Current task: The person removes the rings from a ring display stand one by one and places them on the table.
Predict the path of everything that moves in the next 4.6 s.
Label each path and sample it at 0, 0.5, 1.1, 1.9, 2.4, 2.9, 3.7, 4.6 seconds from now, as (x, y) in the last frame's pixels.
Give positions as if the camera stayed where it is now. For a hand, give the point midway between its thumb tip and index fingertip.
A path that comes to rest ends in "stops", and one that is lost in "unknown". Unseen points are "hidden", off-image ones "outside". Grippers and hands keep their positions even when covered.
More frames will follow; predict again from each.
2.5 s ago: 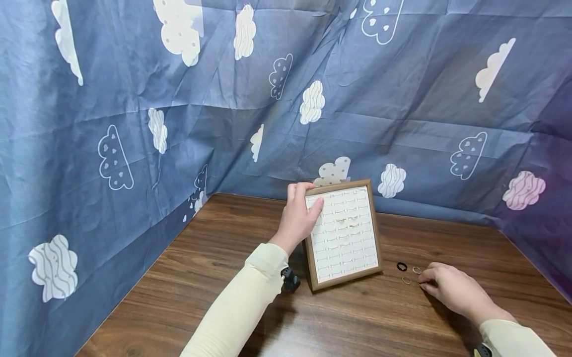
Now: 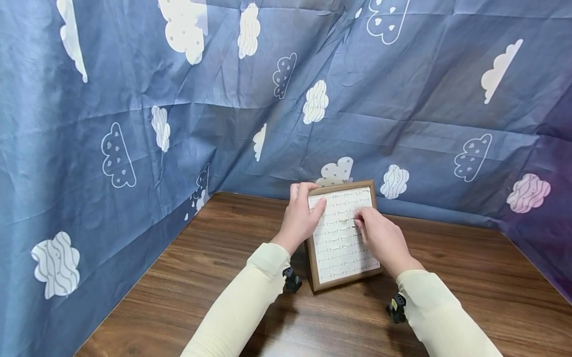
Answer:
thin metal ring: (355, 219) (357, 219) (355, 220) (370, 234) (387, 250) (399, 268) (407, 289) (411, 298)
right hand: (365, 221) (365, 221) (365, 222) (379, 238) (397, 255) (408, 273) (419, 293) (420, 302)

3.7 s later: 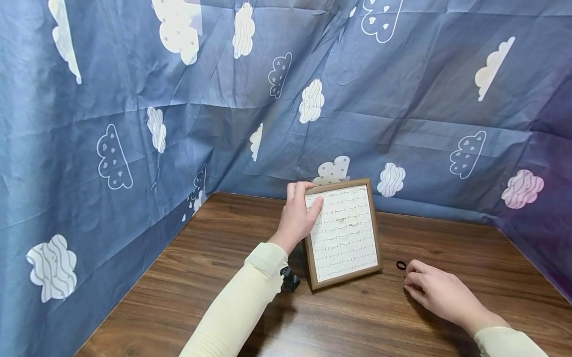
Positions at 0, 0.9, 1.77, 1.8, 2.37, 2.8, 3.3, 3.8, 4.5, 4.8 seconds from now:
right hand: (415, 290) (416, 299) (410, 285) (409, 284) (380, 253) (359, 231) (353, 221) stops

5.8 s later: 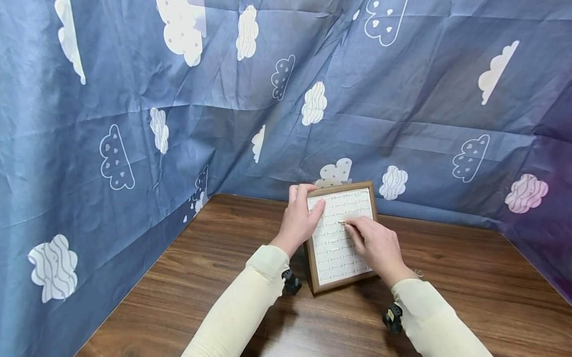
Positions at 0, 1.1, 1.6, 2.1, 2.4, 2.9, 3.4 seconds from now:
gold ring: (343, 223) (366, 234) (381, 242) (394, 260) (405, 270) (417, 285) (423, 297)
right hand: (355, 226) (377, 238) (393, 249) (405, 266) (415, 275) (427, 290) (434, 303)

